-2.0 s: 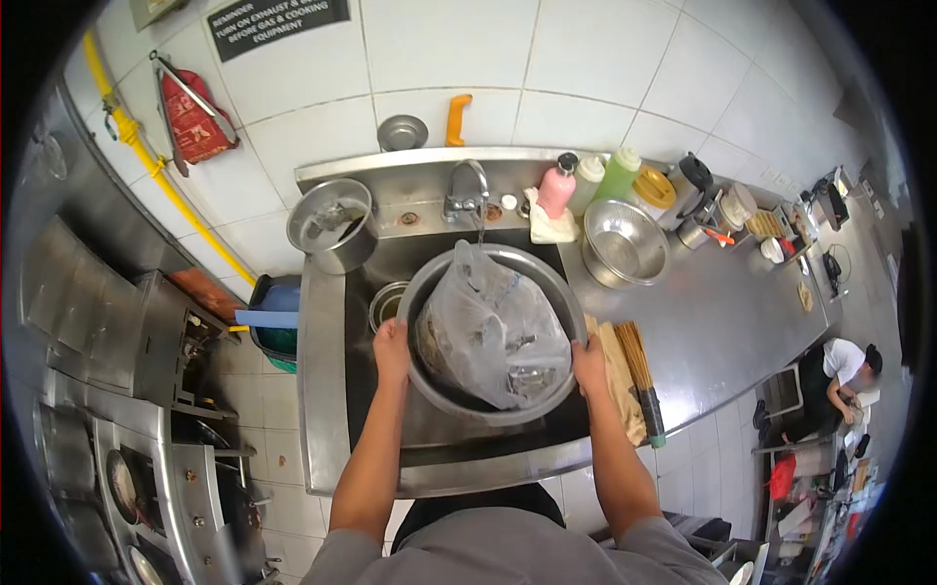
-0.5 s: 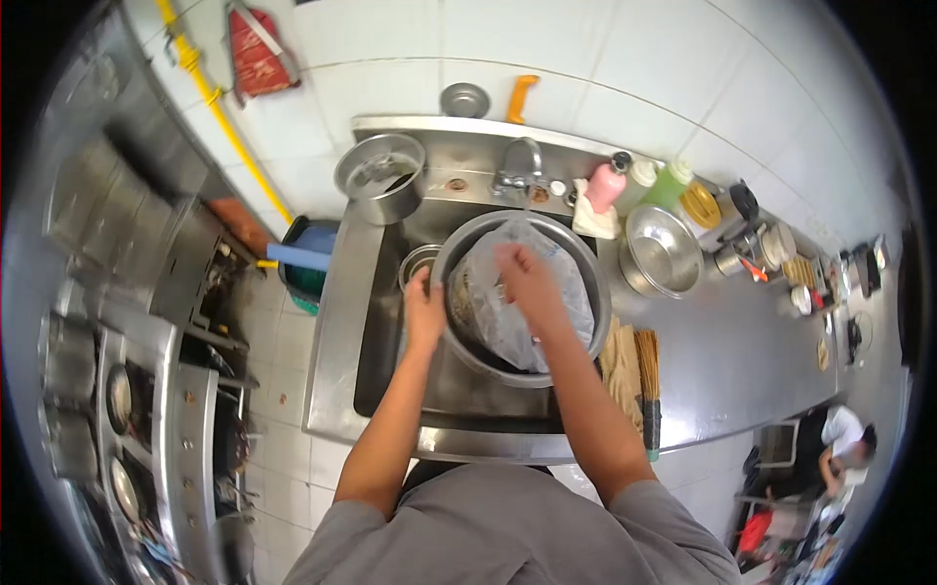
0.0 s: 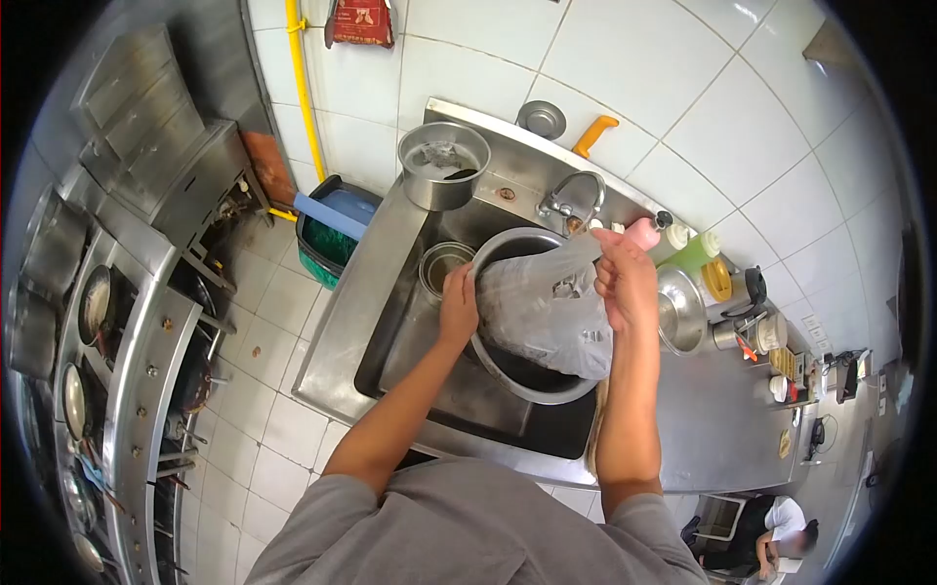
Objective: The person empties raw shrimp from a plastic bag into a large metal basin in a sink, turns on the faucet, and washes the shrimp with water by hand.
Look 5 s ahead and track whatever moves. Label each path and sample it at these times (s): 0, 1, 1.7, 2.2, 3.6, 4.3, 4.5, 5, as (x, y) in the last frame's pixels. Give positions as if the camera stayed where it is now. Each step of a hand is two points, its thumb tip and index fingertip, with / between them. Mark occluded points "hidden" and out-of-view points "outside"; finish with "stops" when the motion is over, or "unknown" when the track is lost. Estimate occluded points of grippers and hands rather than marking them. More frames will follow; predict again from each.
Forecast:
clear plastic bag: (548, 304) (539, 315) (556, 308) (560, 308) (554, 315) (557, 321) (558, 321) (529, 314)
pile of raw shrimp: (527, 314) (524, 316) hidden hidden (510, 329) (513, 329) (518, 323) (515, 282)
left hand: (470, 277)/(470, 264) (456, 290)/(461, 283) (461, 286)/(461, 280) (463, 286)/(462, 280) (459, 284)/(457, 280) stops
right hand: (606, 240)/(596, 233) (609, 300)/(623, 275) (478, 296)/(480, 282) (479, 296)/(482, 293) (484, 301)/(484, 303) (490, 310)/(486, 305) (490, 305)/(489, 302) (534, 235)/(534, 233)

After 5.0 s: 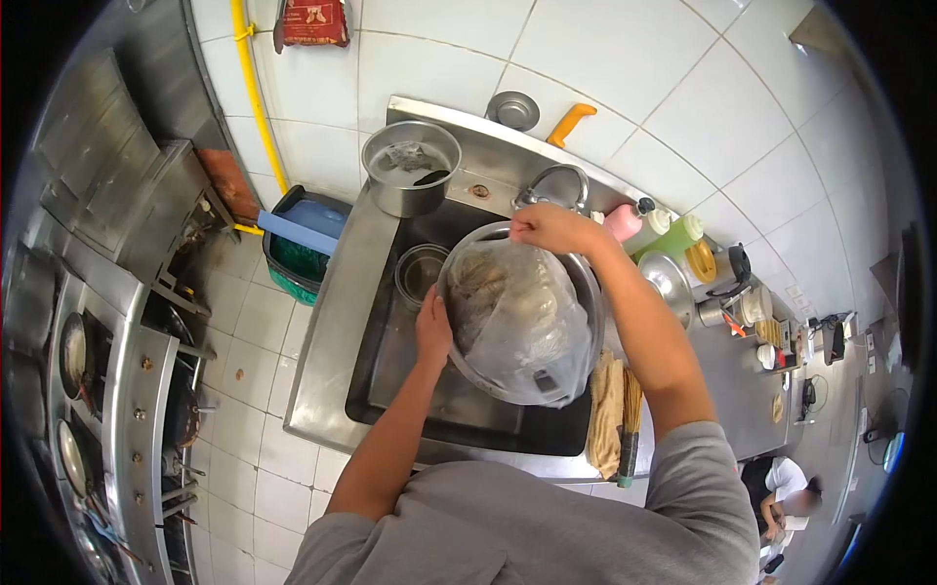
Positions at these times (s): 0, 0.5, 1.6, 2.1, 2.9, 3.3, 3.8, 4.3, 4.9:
clear plastic bag: (517, 317) (531, 328) (543, 295) (580, 292) (535, 321) (534, 323) (581, 288) (593, 257) (460, 308)
pile of raw shrimp: (505, 295) (521, 317) (526, 341) (534, 344) (533, 322) stops
left hand: (440, 297)/(437, 285) (446, 299)/(444, 287) (449, 313)/(444, 303) (450, 318)/(447, 307) (448, 315)/(450, 304) (447, 314)/(448, 305) (451, 298)/(452, 291) (458, 291)/(446, 269) (411, 295)/(427, 297)
right hand: (519, 241)/(519, 238) (571, 349)/(576, 347) (556, 202)/(559, 199) (624, 216)/(621, 213) (568, 274)/(578, 262) (573, 266)/(576, 270) (678, 184)/(670, 197) (722, 161)/(701, 168) (471, 371)/(472, 356)

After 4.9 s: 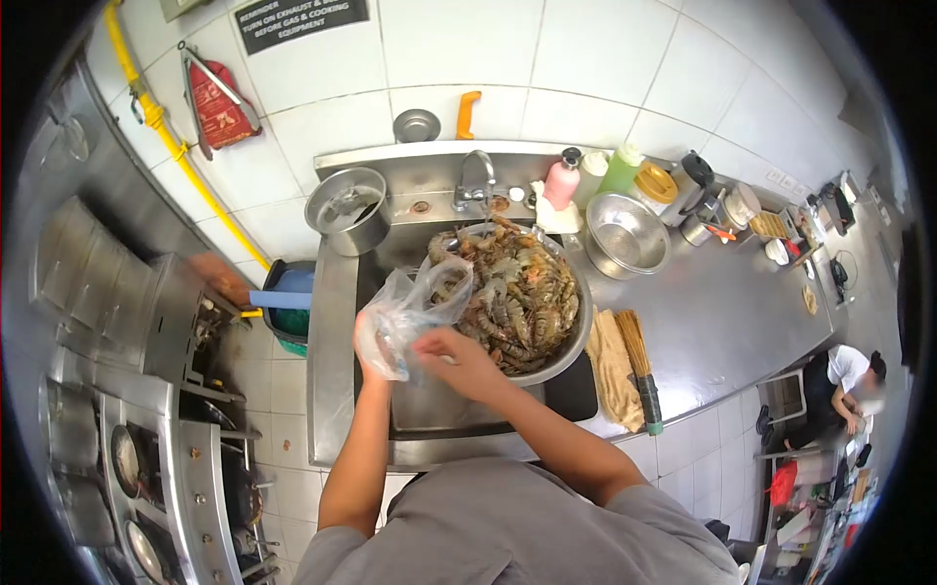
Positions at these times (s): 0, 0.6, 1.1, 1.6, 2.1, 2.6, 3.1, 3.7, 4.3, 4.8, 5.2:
clear plastic bag: (410, 310) (353, 361) (232, 380) (280, 340) (306, 322) hidden hidden hidden hidden hidden hidden
pile of raw shrimp: (508, 297) (508, 297) (508, 297) (508, 297) (508, 297) (508, 297) (499, 302) (488, 311) stops
left hand: (368, 314)/(384, 312) (321, 367)/(325, 361) (216, 397)/(217, 386) (267, 345)/(274, 338) (291, 340)/(297, 344) (289, 279)/(300, 280) (457, 242)/(444, 230) (480, 322)/(481, 311) (459, 302)/(462, 296) (488, 199)/(493, 204) (514, 199)/(510, 199)
right hand: (422, 359)/(421, 346) (502, 281)/(499, 267) (455, 359)/(453, 346) (416, 446)/(419, 433) (418, 445)/(427, 431) (544, 368)/(552, 362) (539, 236)/(545, 220) (490, 234)/(490, 220) (481, 193)/(479, 199) (539, 225)/(529, 222) (577, 346)/(590, 333)

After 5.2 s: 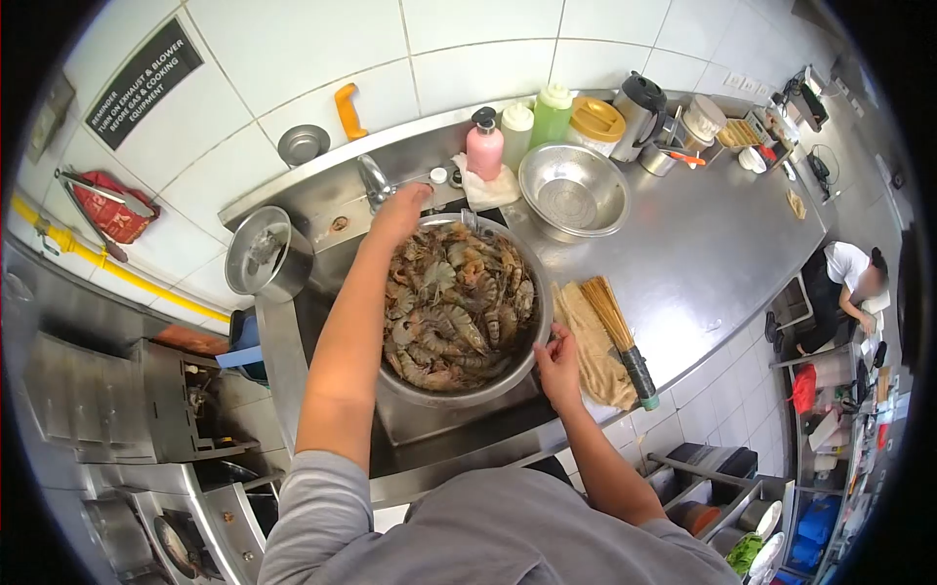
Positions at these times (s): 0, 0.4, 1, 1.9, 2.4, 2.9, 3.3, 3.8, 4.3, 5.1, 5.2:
large metal basin: (463, 310) (453, 306) (437, 316) (439, 317) (448, 318) (441, 319) (442, 317) (442, 317) (440, 317) (449, 312) (450, 309)
small clear plastic scrap: (468, 221) (468, 221) (468, 221) (360, 266) (386, 253) (374, 261) (379, 263) (355, 274) (329, 287) (274, 489) (294, 499)
left hand: (426, 193)/(424, 192) (365, 266)/(363, 275) (342, 342)/(351, 343) (349, 270)/(346, 253) (382, 256)/(372, 248) (372, 257)/(372, 253) (373, 268)/(368, 266) (378, 283)/(373, 289) (317, 275)/(328, 272) (268, 493)/(267, 487) (282, 501)/(284, 492)
right hand: (539, 342)/(552, 321) (531, 337)/(548, 309) (517, 285)/(522, 259) (520, 295)/(529, 266) (512, 335)/(522, 303) (512, 338)/(518, 306) (512, 339)/(517, 307) (511, 338)/(511, 315) stops

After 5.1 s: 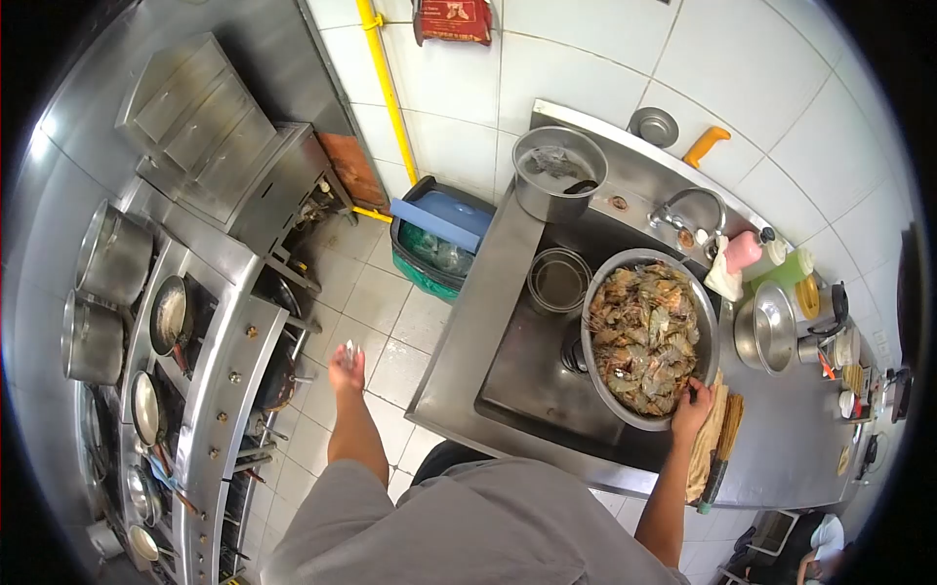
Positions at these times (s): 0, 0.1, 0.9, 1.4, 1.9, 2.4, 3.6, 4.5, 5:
small clear plastic scrap: (350, 354) (356, 374) hidden hidden hidden hidden hidden hidden hidden
left hand: (336, 351)/(339, 345) (340, 367)/(347, 360) (522, 239)/(523, 231) (599, 284)/(595, 274) stops
right hand: (686, 392)/(692, 382) (686, 392)/(692, 383) (690, 394)/(712, 386) (693, 396)/(712, 393) (694, 395)/(715, 389) (691, 394)/(715, 387) (660, 302)/(664, 287) (699, 311)/(702, 298) (673, 302)/(675, 289)

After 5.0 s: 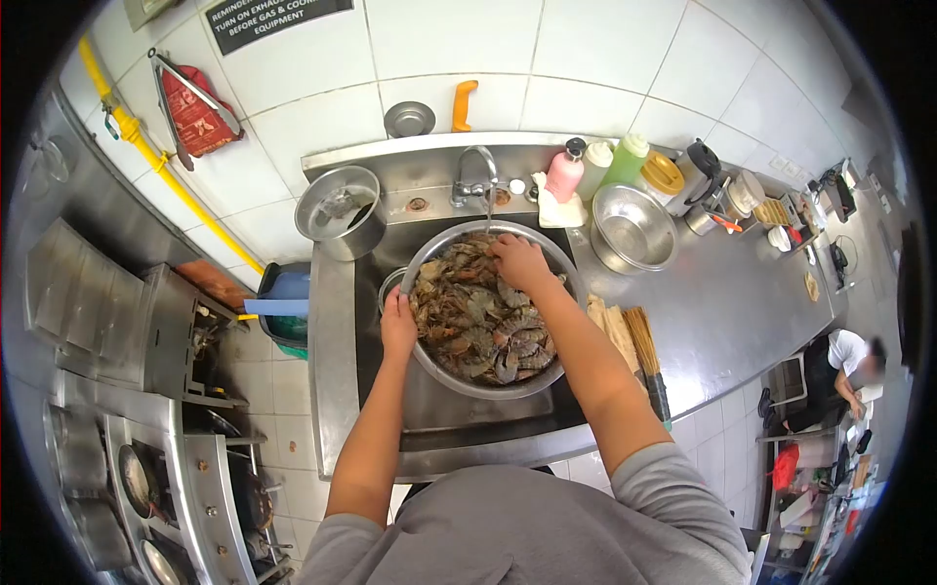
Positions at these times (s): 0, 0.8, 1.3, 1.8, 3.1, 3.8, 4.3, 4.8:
right hand: (496, 266)/(494, 253) (589, 382)/(597, 364) (565, 408)/(568, 402) (567, 398)/(571, 398) stops

